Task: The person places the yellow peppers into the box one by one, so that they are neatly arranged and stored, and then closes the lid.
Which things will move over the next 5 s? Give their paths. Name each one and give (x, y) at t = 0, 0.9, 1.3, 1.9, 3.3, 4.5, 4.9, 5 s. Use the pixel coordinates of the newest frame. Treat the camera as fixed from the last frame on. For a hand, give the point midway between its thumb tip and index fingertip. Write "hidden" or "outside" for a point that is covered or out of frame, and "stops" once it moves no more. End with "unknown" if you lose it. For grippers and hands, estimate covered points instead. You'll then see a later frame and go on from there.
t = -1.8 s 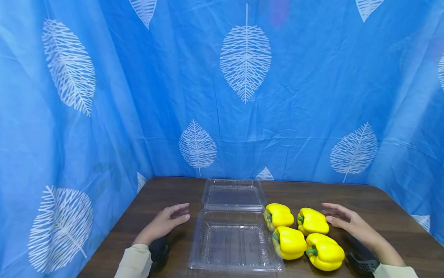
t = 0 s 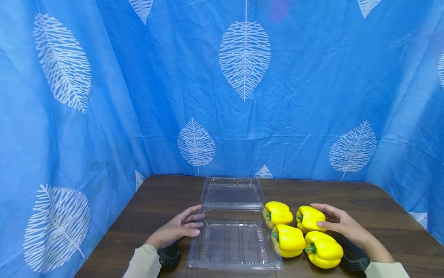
yellow bell pepper: (311, 219) (311, 219) (311, 217) (312, 215) (316, 211) (304, 210) (300, 212) (297, 212)
right hand: (317, 214) (314, 215) (315, 214) (317, 211) (320, 205) (308, 205) (304, 206) (301, 207)

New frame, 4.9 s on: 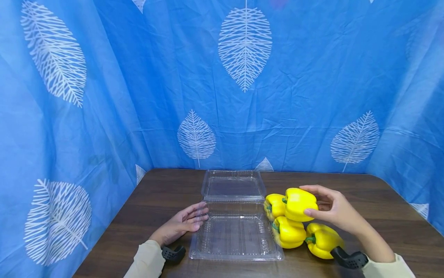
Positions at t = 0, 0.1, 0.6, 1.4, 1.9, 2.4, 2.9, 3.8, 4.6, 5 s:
yellow bell pepper: (300, 205) (298, 205) (291, 209) (278, 213) (271, 217) (263, 219) (256, 219) (240, 222) (227, 224) (221, 227)
right hand: (305, 200) (302, 201) (296, 204) (282, 209) (274, 212) (267, 214) (260, 214) (245, 216) (230, 219) (224, 221)

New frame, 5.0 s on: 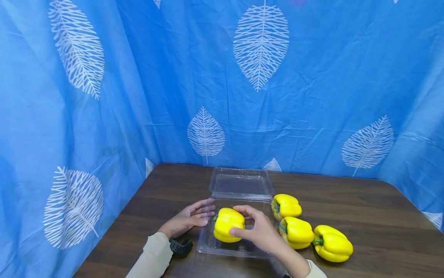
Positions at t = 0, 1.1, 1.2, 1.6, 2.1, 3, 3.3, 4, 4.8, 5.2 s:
yellow bell pepper: (230, 225) (222, 232) stops
right hand: (232, 220) (224, 226) (224, 226) (224, 228) (225, 233) (229, 229) (232, 226) (241, 220) (259, 219) (268, 220)

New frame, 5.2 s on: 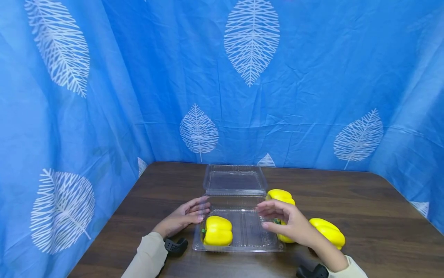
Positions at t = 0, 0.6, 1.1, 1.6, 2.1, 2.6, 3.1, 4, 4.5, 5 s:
right hand: (263, 216) (279, 217) (294, 217) (303, 218) (317, 214) (325, 218) (325, 224) (325, 231) stops

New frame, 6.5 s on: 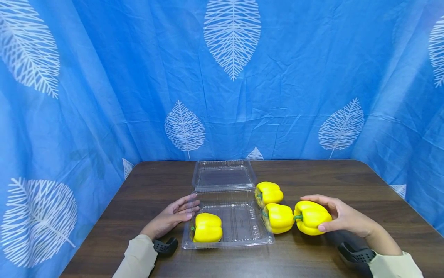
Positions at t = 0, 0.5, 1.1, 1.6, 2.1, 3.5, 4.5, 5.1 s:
yellow bell pepper: (313, 218) (309, 214) (303, 209) (298, 207) (291, 205) (272, 200) (258, 201) (250, 201)
right hand: (312, 213) (308, 208) (302, 206) (295, 203) (289, 201) (270, 196) (256, 198) (248, 197)

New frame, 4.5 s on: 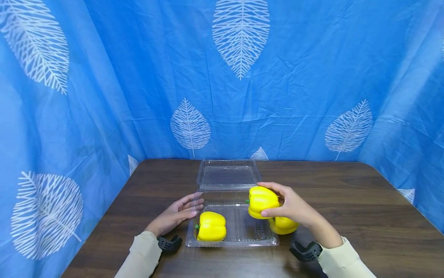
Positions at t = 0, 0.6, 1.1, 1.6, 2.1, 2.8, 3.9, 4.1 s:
yellow bell pepper: (264, 202) (256, 201) (251, 202) (245, 204) (240, 202) (233, 199) (223, 196) (221, 196)
right hand: (261, 199) (253, 197) (248, 199) (242, 201) (238, 201) (232, 197) (223, 194) (220, 194)

